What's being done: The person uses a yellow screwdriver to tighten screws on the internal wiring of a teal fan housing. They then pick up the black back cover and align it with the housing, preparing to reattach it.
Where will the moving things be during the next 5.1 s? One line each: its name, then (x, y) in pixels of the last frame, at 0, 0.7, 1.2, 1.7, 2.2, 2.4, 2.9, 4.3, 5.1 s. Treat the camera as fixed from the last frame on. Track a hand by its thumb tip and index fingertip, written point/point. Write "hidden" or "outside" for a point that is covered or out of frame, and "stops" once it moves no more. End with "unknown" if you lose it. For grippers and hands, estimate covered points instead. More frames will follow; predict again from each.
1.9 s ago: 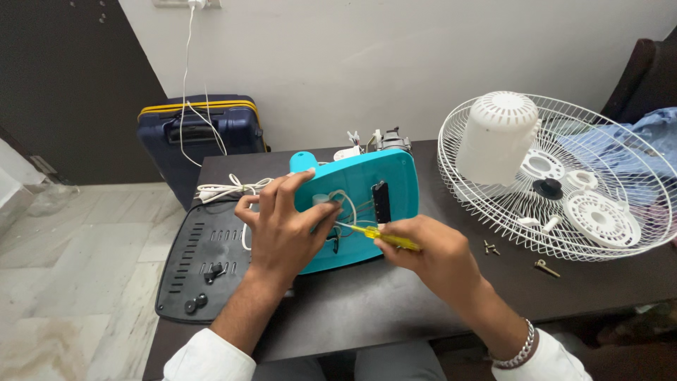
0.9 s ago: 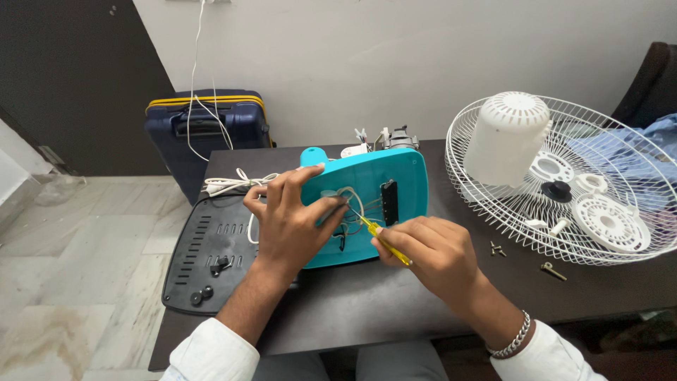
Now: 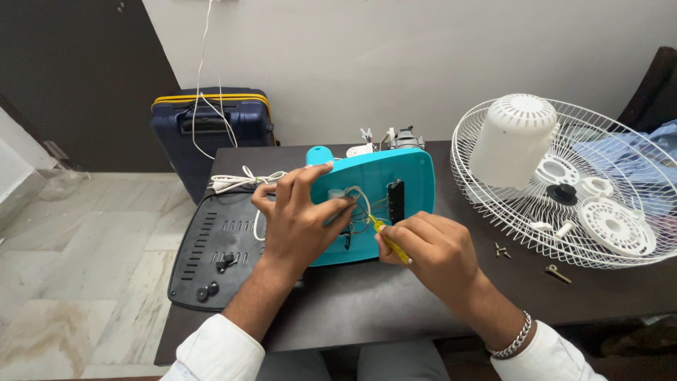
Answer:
yellow screwdriver: (385, 234) (378, 233) (368, 220) (367, 226) (377, 225) (373, 231) (370, 230) (388, 235) (378, 221)
left hand: (353, 212)/(341, 209) (353, 211)/(341, 208) (354, 209)/(347, 210) (354, 206)/(347, 208) (354, 206)/(346, 208) (354, 208)/(346, 207) (358, 209)/(343, 207) (348, 210)/(345, 185) (348, 212)/(347, 168)
right hand: (377, 236)/(387, 234) (372, 237)/(379, 235) (359, 238)/(368, 221) (358, 258)/(358, 246) (377, 260)/(372, 237) (369, 252)/(367, 246) (372, 261)/(371, 259) (386, 253)/(395, 237) (379, 227)/(389, 233)

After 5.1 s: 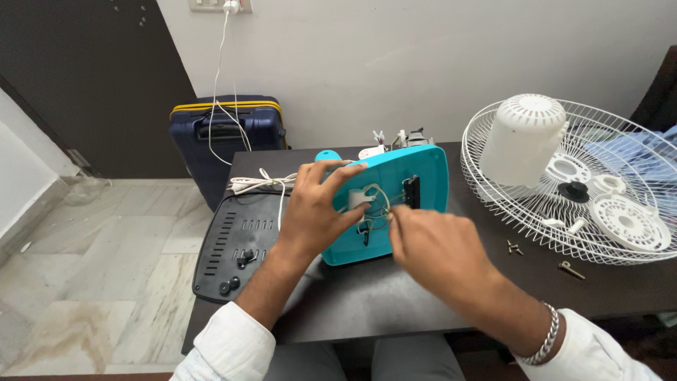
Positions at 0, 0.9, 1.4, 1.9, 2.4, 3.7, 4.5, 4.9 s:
yellow screwdriver: (392, 216) (395, 231) (388, 223) (389, 224) (387, 215) (386, 216) (388, 222) (398, 231)
left hand: (364, 207)/(363, 165) (370, 206)/(374, 201) (367, 202)/(373, 198) (364, 205)/(373, 196) (372, 200)/(370, 187) (373, 207)/(372, 200) stops
right hand: (394, 222)/(404, 227) (372, 241)/(388, 221) (405, 257)/(378, 254) (390, 249)/(385, 248) (400, 251)/(388, 243) (395, 252)/(385, 249) (398, 246)/(393, 239) (410, 251)/(422, 246)

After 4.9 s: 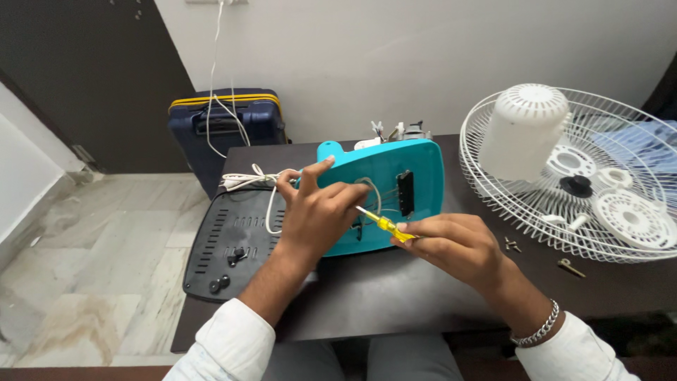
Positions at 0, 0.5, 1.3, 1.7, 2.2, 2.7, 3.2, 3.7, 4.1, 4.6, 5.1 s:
yellow screwdriver: (388, 226) (408, 239) (404, 223) (394, 229) (390, 229) (390, 229) (386, 227) (384, 228) (381, 225) (384, 218) (378, 211)
right hand: (401, 247)/(413, 242) (413, 253)/(409, 244) (392, 224)/(413, 225) (383, 230)/(391, 223) (385, 230)/(378, 220) (379, 228)/(380, 218) (380, 227)/(379, 215) (378, 230)/(384, 218) (374, 244)/(373, 223) (390, 242)/(393, 226) (383, 247)/(372, 234)

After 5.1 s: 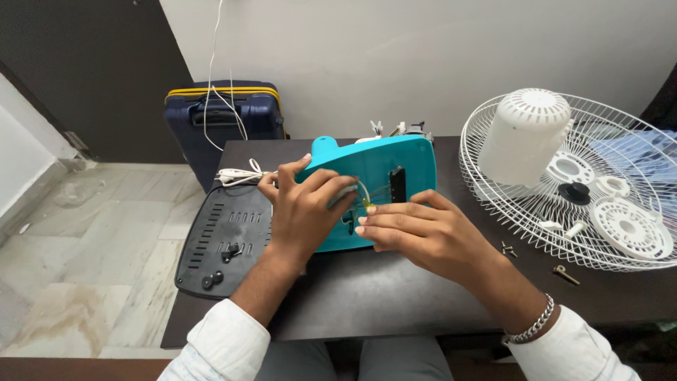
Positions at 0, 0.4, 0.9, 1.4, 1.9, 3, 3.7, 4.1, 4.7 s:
yellow screwdriver: (370, 210) (374, 206) (389, 202) (406, 213) (401, 224) (404, 215) (392, 209) (400, 214) (390, 210)
left hand: (356, 196)/(349, 185) (352, 195)/(342, 154) (345, 174)/(352, 152) (352, 170)/(355, 155) (351, 171)/(353, 156) (357, 167)/(358, 153) (353, 171)/(354, 158) (351, 171)/(353, 157) (349, 176)/(351, 162)
right hand: (375, 246)/(363, 232) (372, 240)/(375, 224) (398, 224)/(394, 201) (407, 228)/(404, 205) (396, 232)/(392, 209) (400, 224)/(411, 209) (395, 215)/(406, 211) (398, 222)/(401, 204) (393, 217)/(393, 216)

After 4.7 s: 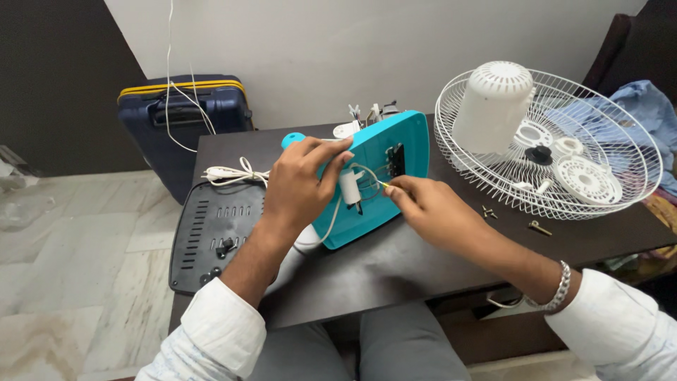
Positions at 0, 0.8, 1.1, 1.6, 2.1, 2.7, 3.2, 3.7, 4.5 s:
yellow screwdriver: (387, 186) (400, 187) (398, 186) (392, 186) (385, 185) (392, 190) (459, 210) stops
teal fan base housing: (370, 180) (369, 176) (367, 176) (365, 176) (366, 177) (369, 177) (356, 181) stops
left hand: (349, 155)/(350, 140) (345, 151)/(345, 136) (345, 152)/(345, 138) (342, 153)/(342, 137) (344, 155)/(345, 139) (345, 153)/(346, 138) (340, 154)/(337, 135) (336, 201)/(339, 165) (208, 191)/(178, 168)
right hand: (391, 192)/(390, 192) (413, 198)/(387, 177) (399, 201)/(383, 175) (384, 191)/(389, 181) (391, 193)/(391, 190) (396, 183)/(381, 195) (463, 224)/(451, 195) (457, 236)/(455, 209) (382, 223)/(384, 214)

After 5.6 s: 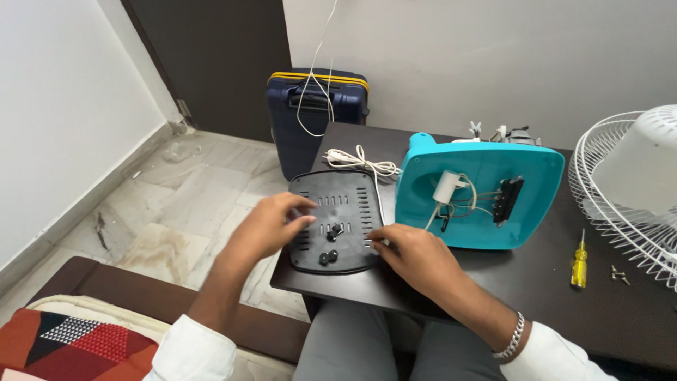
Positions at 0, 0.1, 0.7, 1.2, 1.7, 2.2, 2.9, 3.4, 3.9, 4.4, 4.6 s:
small black rubber foot: (336, 229) (336, 229) (335, 228) (403, 232) (487, 236) (521, 244) (533, 252) (532, 248) (526, 242) (620, 274) (605, 282)
left hand: (312, 220)/(311, 206) (328, 224)/(329, 210) (332, 225)/(333, 216) (374, 218)/(381, 210) (472, 244)/(478, 229) (510, 246)/(518, 232) (524, 261)/(527, 247) (520, 255)/(526, 241) (522, 249)/(532, 237) (545, 273)/(550, 264) (559, 274)/(563, 267)
right hand: (374, 246)/(372, 236) (366, 246)/(363, 235) (343, 238)/(346, 233) (403, 229)/(398, 222) (491, 248)/(485, 238) (516, 255)/(512, 246) (532, 260)/(529, 253) (534, 255)/(533, 249) (523, 244)/(515, 231) (617, 281)/(617, 265) (606, 292)/(604, 275)

